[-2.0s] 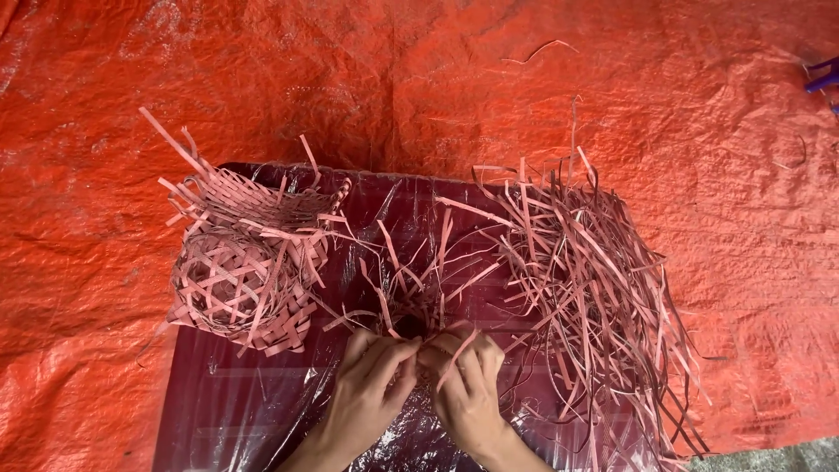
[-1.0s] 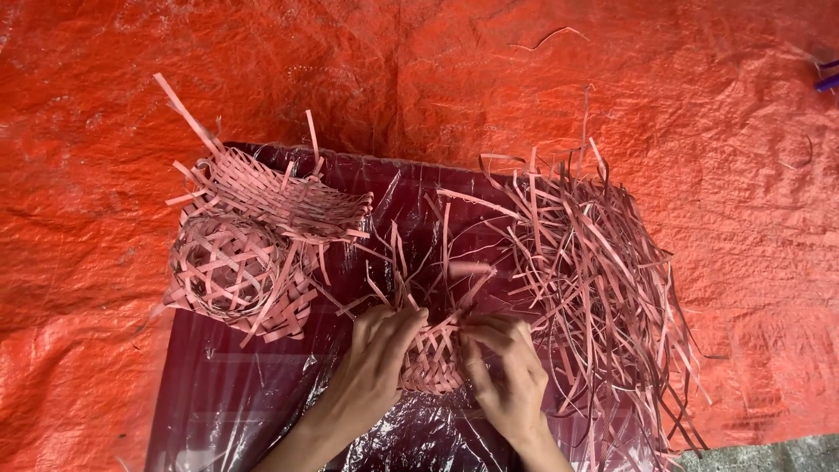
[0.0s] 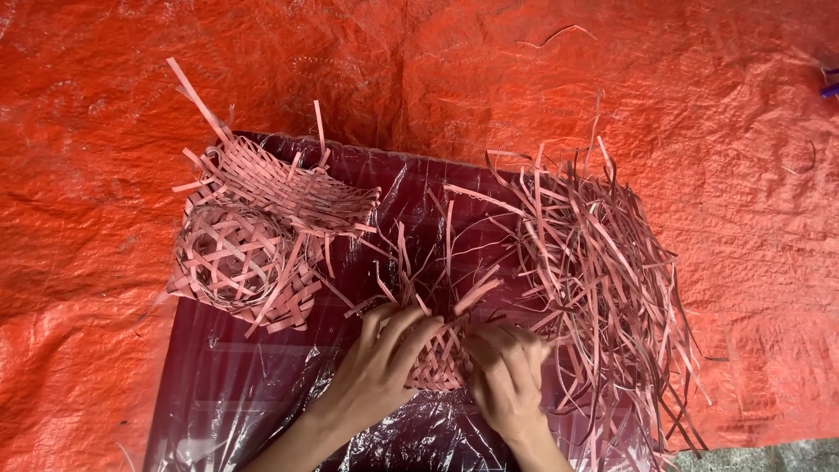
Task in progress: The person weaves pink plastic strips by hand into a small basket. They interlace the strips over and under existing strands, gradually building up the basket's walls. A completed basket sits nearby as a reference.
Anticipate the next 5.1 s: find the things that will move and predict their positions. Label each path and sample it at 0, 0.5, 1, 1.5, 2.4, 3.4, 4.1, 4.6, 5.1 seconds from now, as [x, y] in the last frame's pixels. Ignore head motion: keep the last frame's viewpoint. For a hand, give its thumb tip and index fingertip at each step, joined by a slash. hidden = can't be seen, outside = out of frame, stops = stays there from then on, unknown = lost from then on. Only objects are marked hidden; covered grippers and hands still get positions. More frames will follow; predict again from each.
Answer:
left hand: [404, 360]/[436, 325] [435, 378]/[428, 306] [424, 356]/[422, 315] [421, 364]/[423, 335] [421, 356]/[426, 335] [452, 400]/[436, 323] [422, 376]/[438, 333] [431, 380]/[438, 329] [438, 380]/[447, 347]
right hand: [469, 340]/[467, 336] [452, 336]/[456, 320] [439, 350]/[443, 341] [440, 356]/[443, 346] [440, 352]/[447, 342] [468, 336]/[466, 332] [470, 345]/[471, 332] [479, 346]/[486, 327] [458, 353]/[462, 330]

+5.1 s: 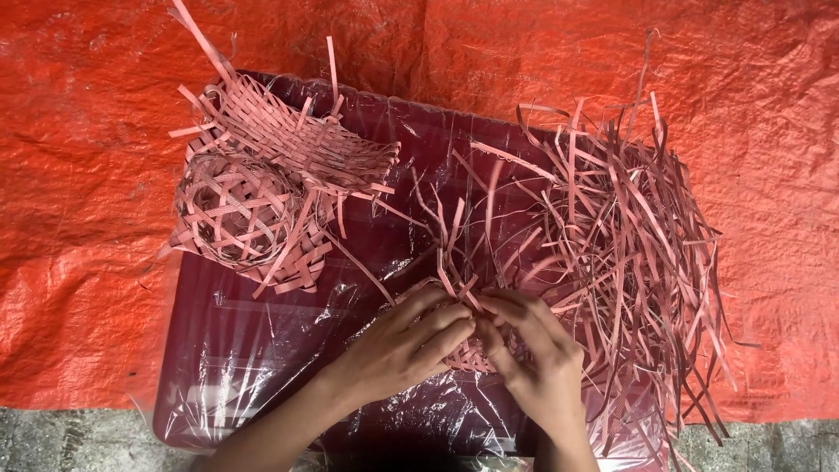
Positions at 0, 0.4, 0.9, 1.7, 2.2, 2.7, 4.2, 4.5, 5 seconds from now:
left hand: [456, 353]/[469, 322] [471, 353]/[473, 336] [462, 340]/[458, 346] [461, 339]/[455, 318] [440, 315]/[434, 300] [483, 368]/[472, 310] [455, 329]/[461, 316] [458, 326]/[464, 317] [471, 380]/[470, 320]
right hand: [481, 330]/[487, 306] [483, 332]/[475, 315] [474, 339]/[468, 328] [483, 342]/[484, 311] [503, 315]/[506, 297] [497, 314]/[506, 300] [489, 324]/[503, 307] [488, 320]/[501, 303] [492, 326]/[486, 317]

